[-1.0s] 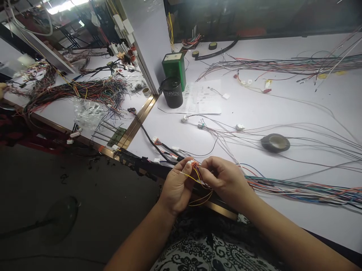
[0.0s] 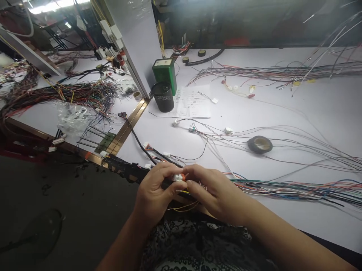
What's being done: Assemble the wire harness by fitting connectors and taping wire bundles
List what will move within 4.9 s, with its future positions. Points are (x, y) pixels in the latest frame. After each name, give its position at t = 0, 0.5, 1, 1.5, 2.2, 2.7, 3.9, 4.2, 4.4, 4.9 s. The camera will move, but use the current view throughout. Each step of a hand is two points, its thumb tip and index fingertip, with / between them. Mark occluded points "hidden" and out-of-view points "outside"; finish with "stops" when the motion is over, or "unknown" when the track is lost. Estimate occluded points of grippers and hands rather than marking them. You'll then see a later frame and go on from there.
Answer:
multicolored wire harness with white connectors: (189, 192) (208, 181) (222, 181) (221, 180) (205, 184) (195, 192) (195, 194) (196, 193) (196, 192) (198, 186)
thin white wire: (222, 160) (220, 156) (236, 166) (236, 159) (197, 135) (183, 172) (191, 174) (190, 171) (191, 170) (188, 166)
left hand: (182, 182)/(182, 172) (179, 172)/(185, 175) (226, 166)/(224, 157) (224, 165)/(223, 150) (182, 156)/(182, 160) (181, 171)/(182, 168) (183, 173)/(183, 165) (181, 171)/(182, 164) (185, 170)/(185, 165) (183, 168)/(185, 165)
right hand: (187, 183)/(179, 180) (222, 166)/(229, 170) (243, 172)/(248, 177) (253, 151)/(234, 151) (208, 139)/(201, 133) (190, 174)/(187, 177) (194, 174)/(194, 176) (192, 173)/(192, 176) (193, 171)/(193, 176) (195, 168)/(188, 167)

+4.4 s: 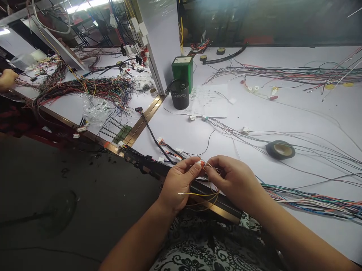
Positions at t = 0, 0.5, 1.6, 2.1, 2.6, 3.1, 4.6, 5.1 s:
multicolored wire harness with white connectors: (210, 188) (213, 182) (214, 183) (215, 181) (209, 172) (218, 168) (218, 170) (215, 168)
left hand: (201, 165)/(200, 160) (199, 163)/(201, 160) (201, 167)/(199, 158) (206, 170)/(202, 158) (207, 156)/(198, 159) (191, 160)/(183, 159) (211, 158)/(214, 153) (202, 158)/(197, 157)
right hand: (208, 168)/(207, 172) (211, 165)/(204, 162) (211, 169)/(211, 171) (207, 166)/(205, 166) (209, 173)/(217, 181) (232, 177)/(228, 167) (217, 164)/(214, 155) (218, 167)/(221, 172)

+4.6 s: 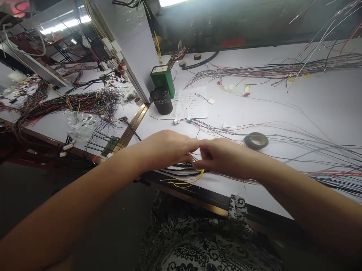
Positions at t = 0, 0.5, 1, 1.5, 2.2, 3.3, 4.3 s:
multicolored wire harness with white connectors: (198, 169) (198, 167) (196, 167) (197, 173) (201, 169) (197, 187) (200, 173)
left hand: (191, 158)/(193, 154) (182, 160)/(179, 160) (183, 158)/(178, 157) (186, 181)/(184, 187) (182, 198)/(178, 196) (187, 204)/(185, 205) (180, 155)/(182, 146)
right hand: (197, 163)/(195, 155) (202, 166)/(206, 170) (191, 164)/(192, 172) (201, 172)/(194, 176) (181, 152)/(181, 154) (189, 174)/(189, 172) (201, 162)/(200, 162)

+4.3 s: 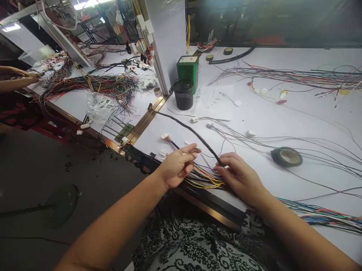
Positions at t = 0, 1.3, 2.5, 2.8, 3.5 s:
multicolored wire harness with white connectors: (218, 179) (208, 189) (211, 179) (211, 178) (219, 180)
left hand: (198, 156)/(200, 146) (200, 186)/(196, 173) (198, 148)/(196, 153) (197, 144)/(194, 150) (214, 159)/(217, 161)
right hand: (219, 168)/(217, 167) (196, 183)/(194, 185) (204, 168)/(200, 177) (213, 173)/(209, 181) (213, 162)/(205, 171)

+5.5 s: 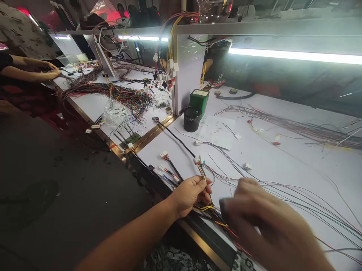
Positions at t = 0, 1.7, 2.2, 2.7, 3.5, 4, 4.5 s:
multicolored wire harness with white connectors: (214, 211) (199, 182) (196, 180) (220, 195) (210, 195) (218, 198) (222, 197)
left hand: (208, 181)/(211, 183) (207, 206)/(206, 188) (206, 182)/(202, 192) (229, 188)/(226, 194) (212, 175)/(215, 181) (232, 192)/(222, 193) (218, 180)/(222, 187)

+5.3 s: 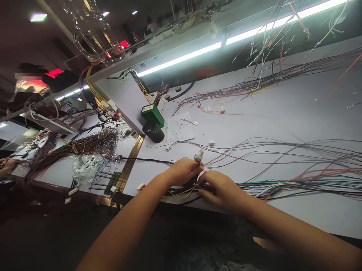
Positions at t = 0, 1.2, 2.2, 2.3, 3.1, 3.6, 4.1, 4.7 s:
multicolored wire harness with white connectors: (196, 187) (198, 189) (199, 194) (204, 191) (197, 193) (199, 196) (198, 203) (199, 200)
black tape roll: hidden (204, 176) (204, 188) (217, 172) (241, 164) stops
thin wire with green and white connector: (174, 167) (174, 167) (174, 167) (174, 167) (174, 167) (174, 167) (185, 161) (178, 164)
left hand: (203, 169)/(201, 175) (201, 182)/(199, 189) (196, 183)/(199, 188) (197, 181)/(198, 184) (161, 176)/(147, 166) (191, 191)/(187, 186) (187, 209)/(192, 205) (188, 196)/(196, 190)
right hand: (203, 188)/(201, 187) (211, 179)/(203, 171) (209, 191)/(207, 199) (220, 182)/(212, 185) (197, 188)/(200, 192) (196, 180)/(191, 173) (192, 170)/(193, 172) (185, 171)/(183, 169)

